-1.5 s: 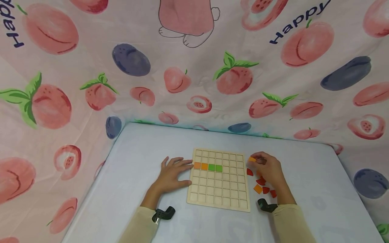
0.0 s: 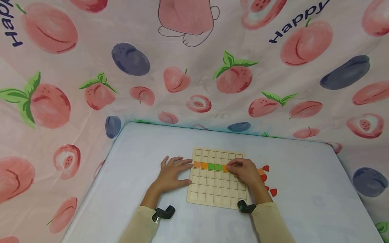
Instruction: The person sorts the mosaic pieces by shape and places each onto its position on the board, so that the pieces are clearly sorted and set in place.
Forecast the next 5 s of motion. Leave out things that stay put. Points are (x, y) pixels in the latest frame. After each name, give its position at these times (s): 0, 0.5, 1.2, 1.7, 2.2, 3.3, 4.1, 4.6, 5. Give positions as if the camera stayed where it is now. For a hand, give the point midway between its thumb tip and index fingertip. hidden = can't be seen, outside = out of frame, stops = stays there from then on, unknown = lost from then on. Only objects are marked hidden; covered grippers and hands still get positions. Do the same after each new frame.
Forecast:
right hand: (228, 166) (227, 166) (227, 167) (227, 168) (231, 167) (263, 168) (259, 168) stops

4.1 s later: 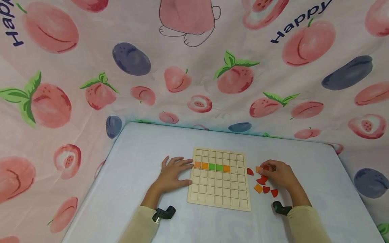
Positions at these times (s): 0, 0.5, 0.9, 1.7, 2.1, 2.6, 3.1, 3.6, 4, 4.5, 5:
light orange square tile: (260, 169) (259, 169) (260, 168) (251, 169) (244, 167) (235, 168) stops
right hand: (260, 169) (260, 170) (260, 169) (253, 168) (245, 169) (236, 169) stops

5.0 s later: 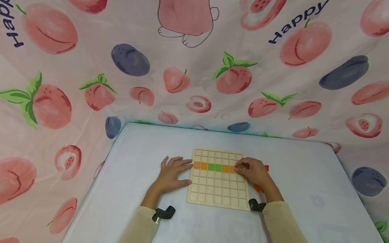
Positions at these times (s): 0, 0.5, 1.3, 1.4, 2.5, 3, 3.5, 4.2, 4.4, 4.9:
orange square tile: (257, 188) (257, 188) (257, 188) (257, 188) (253, 179) (254, 178) (249, 172) (240, 170) stops
right hand: (236, 168) (237, 167) (255, 180) (255, 181) (255, 180) (255, 178) (252, 171) (243, 168) stops

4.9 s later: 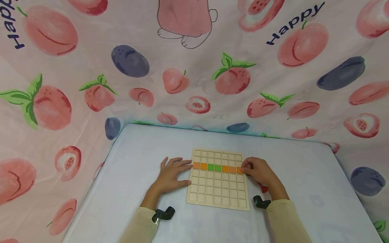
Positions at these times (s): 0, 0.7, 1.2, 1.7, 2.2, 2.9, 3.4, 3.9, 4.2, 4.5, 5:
red quarter-circle tile: hidden hidden hidden hidden hidden (264, 170) (263, 170) (259, 170) (249, 168) (234, 166) (212, 166)
right hand: (242, 169) (242, 169) (241, 169) (241, 170) (248, 167) (265, 168) (264, 171) (260, 170) (249, 166) (237, 165) (214, 164)

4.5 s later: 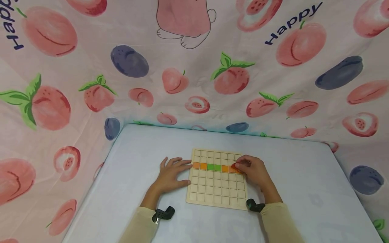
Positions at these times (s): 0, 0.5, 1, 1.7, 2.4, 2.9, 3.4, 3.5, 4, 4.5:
red quarter-circle tile: (234, 166) (212, 166) (197, 171) stops
right hand: (236, 164) (214, 164) (199, 168) (198, 170) (198, 171) (198, 172) (202, 170) (205, 170) (229, 167) (249, 168)

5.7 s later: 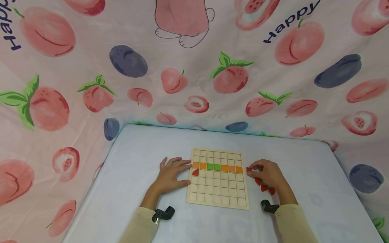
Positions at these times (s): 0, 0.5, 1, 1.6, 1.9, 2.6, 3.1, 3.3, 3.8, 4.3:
red quarter-circle tile: (249, 169) (248, 165) (235, 164) (216, 167) (207, 169) (203, 172) stops
right hand: (249, 171) (247, 166) (235, 165) (217, 165) (210, 167) (206, 169) (206, 170) stops

